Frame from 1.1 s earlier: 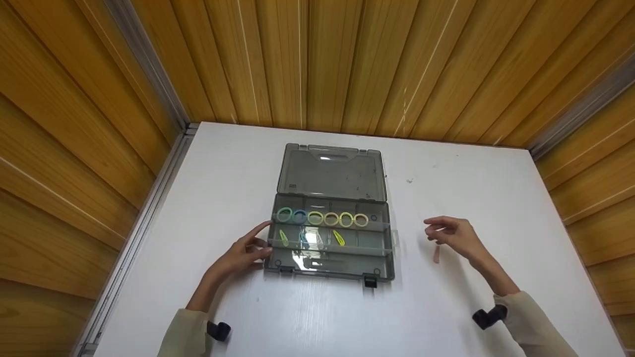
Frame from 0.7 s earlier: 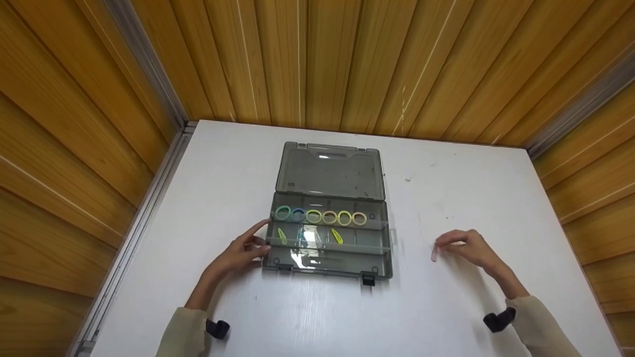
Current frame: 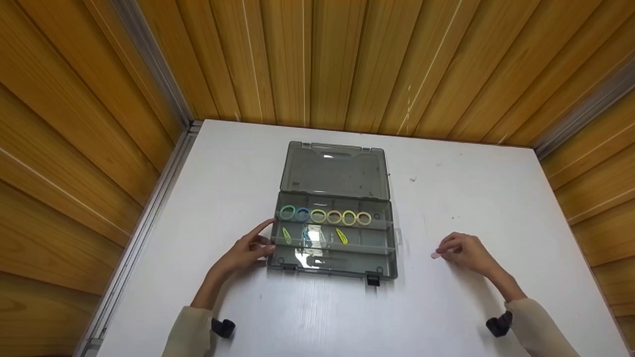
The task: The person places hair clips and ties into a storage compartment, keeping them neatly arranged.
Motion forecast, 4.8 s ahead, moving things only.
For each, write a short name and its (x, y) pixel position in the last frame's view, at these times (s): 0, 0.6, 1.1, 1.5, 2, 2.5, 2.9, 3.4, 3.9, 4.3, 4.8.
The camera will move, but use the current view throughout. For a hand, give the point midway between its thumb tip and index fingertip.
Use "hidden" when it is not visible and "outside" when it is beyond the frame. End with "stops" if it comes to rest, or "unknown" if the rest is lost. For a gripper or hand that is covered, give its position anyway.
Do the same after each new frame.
pink hair clip: (437, 254) (436, 251) (434, 248) (434, 249) (431, 245) (432, 245) (433, 248) (433, 252) (416, 240) (399, 224) (372, 228)
right hand: (444, 258) (443, 256) (441, 256) (441, 256) (437, 248) (438, 247) (441, 251) (440, 255) (423, 244) (402, 230) (378, 234)

